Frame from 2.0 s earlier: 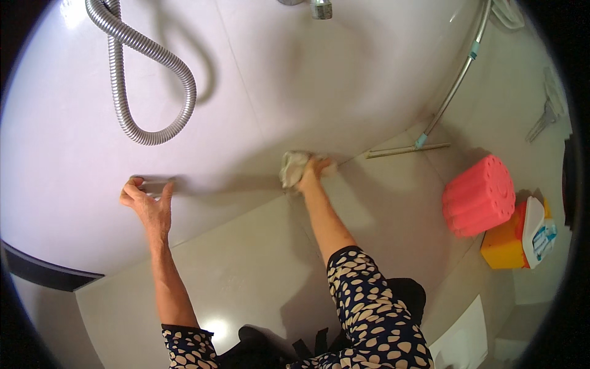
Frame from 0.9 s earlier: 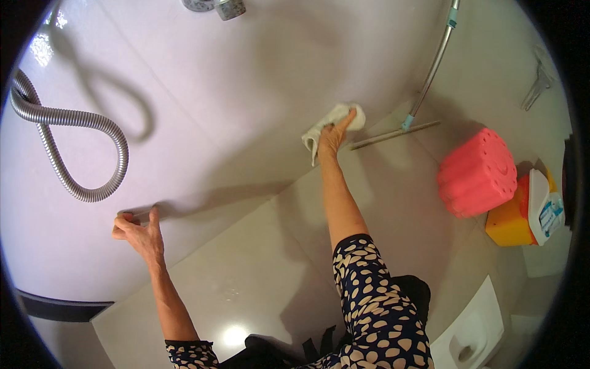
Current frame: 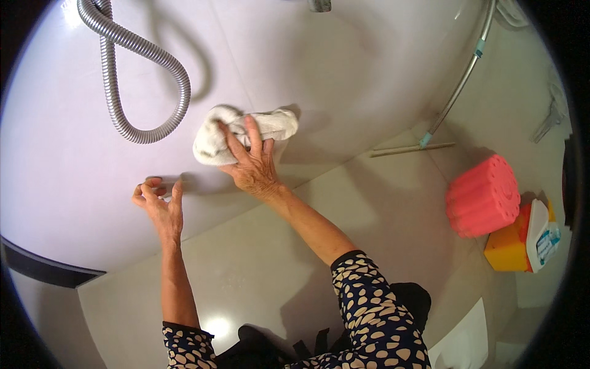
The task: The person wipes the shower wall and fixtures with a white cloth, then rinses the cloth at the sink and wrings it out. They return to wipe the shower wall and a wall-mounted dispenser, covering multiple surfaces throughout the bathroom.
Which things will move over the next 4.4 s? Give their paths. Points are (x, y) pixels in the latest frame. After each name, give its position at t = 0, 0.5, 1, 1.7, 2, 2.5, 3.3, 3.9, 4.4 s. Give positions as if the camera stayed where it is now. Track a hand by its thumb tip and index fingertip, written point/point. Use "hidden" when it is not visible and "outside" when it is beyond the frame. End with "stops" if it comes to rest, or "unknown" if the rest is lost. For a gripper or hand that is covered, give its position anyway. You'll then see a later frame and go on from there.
off-white terry towel: (235, 132) (321, 156) (301, 188) (272, 137) (318, 162) (259, 198) (293, 145) (237, 151) (268, 89)
left hand: (178, 184)/(158, 181) (181, 187)/(162, 182) (193, 196)/(176, 187) (155, 210)/(151, 209) (157, 210)/(151, 211) (164, 203)/(156, 205) (165, 207)/(159, 206) (157, 209)/(154, 212) (183, 193)/(173, 194)
right hand: (224, 157)/(223, 134) (317, 151)/(341, 146) (304, 179)/(321, 172) (252, 162)/(252, 141) (314, 156)/(333, 146) (266, 188)/(277, 181) (275, 161)/(273, 139) (231, 165)/(223, 148) (253, 121)/(241, 102)

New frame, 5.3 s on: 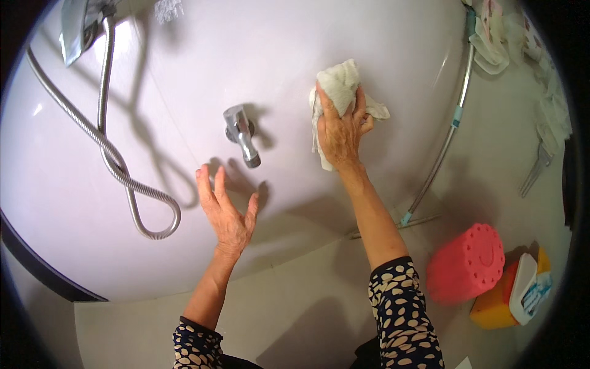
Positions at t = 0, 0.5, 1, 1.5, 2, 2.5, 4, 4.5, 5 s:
off-white terry towel: (341, 95) (272, 53) (153, 67) (192, 20) (340, 1) (290, 27) (342, 47) (393, 142) (250, 100)
left hand: (254, 196)/(219, 171) (233, 181)/(176, 162) (236, 176)/(159, 164) (235, 183)/(162, 168) (223, 182)/(152, 168) (229, 180)/(157, 159) (218, 185)/(146, 167) (214, 187)/(142, 171) (214, 183)/(142, 166)
right hand: (312, 121)/(305, 103) (246, 94)/(237, 74) (148, 92)/(141, 92) (168, 51)/(166, 37) (315, 18)/outside (267, 50)/(280, 18) (324, 70)/(336, 42) (387, 125)/(404, 121) (246, 136)/(248, 107)

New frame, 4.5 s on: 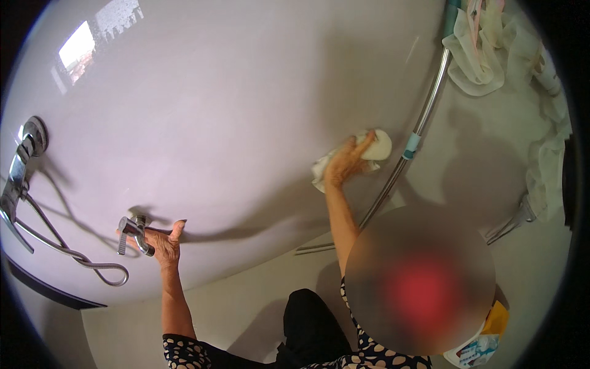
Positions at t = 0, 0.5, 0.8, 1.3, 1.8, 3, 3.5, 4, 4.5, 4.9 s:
off-white terry towel: (355, 155) (187, 155) (349, 151) (329, 201) (212, 185) (261, 242) (204, 247) (193, 226) (210, 268) (228, 256)
left hand: (185, 222)/(128, 225) (183, 221)/(126, 223) (180, 221)/(123, 225) (182, 219)/(124, 220) (199, 246)/(163, 237) (204, 246)/(169, 232) (195, 254)/(210, 243) (197, 227)/(192, 217) (208, 272)/(207, 265) (225, 280)/(214, 256)
right hand: (347, 136)/(370, 127) (193, 189)/(186, 166) (325, 153)/(341, 134) (331, 187)/(345, 183) (214, 214)/(211, 192) (262, 237)/(270, 238) (206, 263)/(202, 241) (237, 267)/(231, 258) (244, 277)/(236, 266) (244, 251)/(260, 229)

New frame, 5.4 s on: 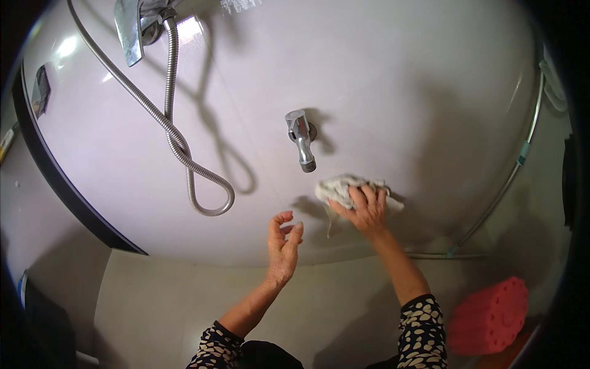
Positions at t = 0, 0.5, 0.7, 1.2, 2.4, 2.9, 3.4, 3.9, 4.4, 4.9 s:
off-white terry towel: (350, 193) (336, 66) (343, 48) (334, 87) (300, 120) (330, 131) (319, 133) (309, 147) stops
thin white cloth: hidden hidden hidden hidden hidden hidden hidden (136, 12) (101, 11) (17, 141)
left hand: (300, 225)/(291, 215) (309, 249)/(309, 248) (311, 253)/(311, 251) (277, 240)/(280, 239) (318, 114)/(301, 104) (312, 126)/(290, 130) (329, 149)/(292, 118) (313, 194)/(283, 164) (81, 123)/(87, 124) (13, 139)/(24, 141)
right hand: (347, 204)/(334, 200) (337, 88)/(319, 69) (344, 63)/(340, 36) (326, 108)/(316, 94) (413, 237)/(406, 228) (374, 180)/(371, 179) unknown

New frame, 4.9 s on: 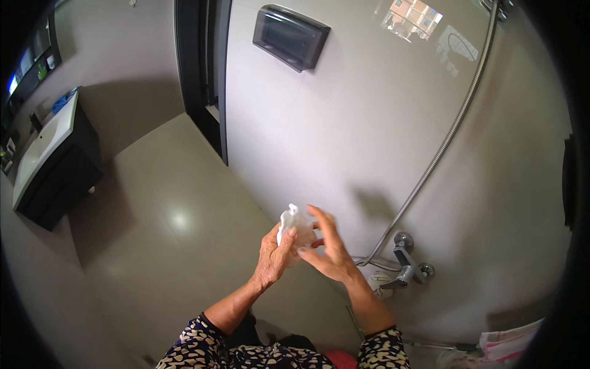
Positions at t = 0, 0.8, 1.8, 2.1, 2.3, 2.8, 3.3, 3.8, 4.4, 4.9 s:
thin white cloth: (295, 231) (367, 75) (285, 125) (322, 191) (261, 197) (88, 128) (68, 134) (70, 119) (65, 130) (28, 176)
left hand: (292, 228)/(297, 223) (221, 200)/(222, 203) (150, 195)/(152, 196) (103, 199)/(105, 200) (95, 197)/(97, 199) (66, 191)/(67, 193) (44, 190)/(45, 192) (34, 174)/(36, 176) (31, 163)/(31, 164) (16, 176)/(16, 176)
right hand: (305, 237)/(308, 216) (363, 85)/(362, 66) (295, 131)/(287, 120) (324, 191)/(328, 191) (265, 194)/(264, 197) (90, 122)/(88, 125) (67, 137)/(65, 130) (68, 126)/(69, 118) (66, 133)/(64, 131) (30, 180)/(26, 180)

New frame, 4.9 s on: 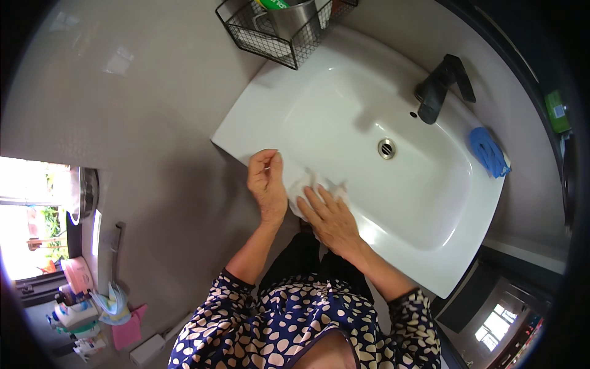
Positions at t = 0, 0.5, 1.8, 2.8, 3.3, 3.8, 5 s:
thin white cloth: (315, 194) (273, 94) (349, 140) (398, 150) (399, 144) (393, 142) (399, 148)
left hand: (275, 157)/(273, 153) (230, 152)/(230, 150) (340, 147)/(336, 141) (391, 139)/(400, 138) (382, 125)/(382, 126) (387, 121)/(389, 120) (381, 118)/(392, 127)
right hand: (317, 220)/(303, 199) (290, 90)/(294, 73) (345, 159)/(348, 139) (441, 137)/(435, 136) (427, 129)/(425, 126) (401, 130)/(400, 122) (412, 135)/(407, 133)

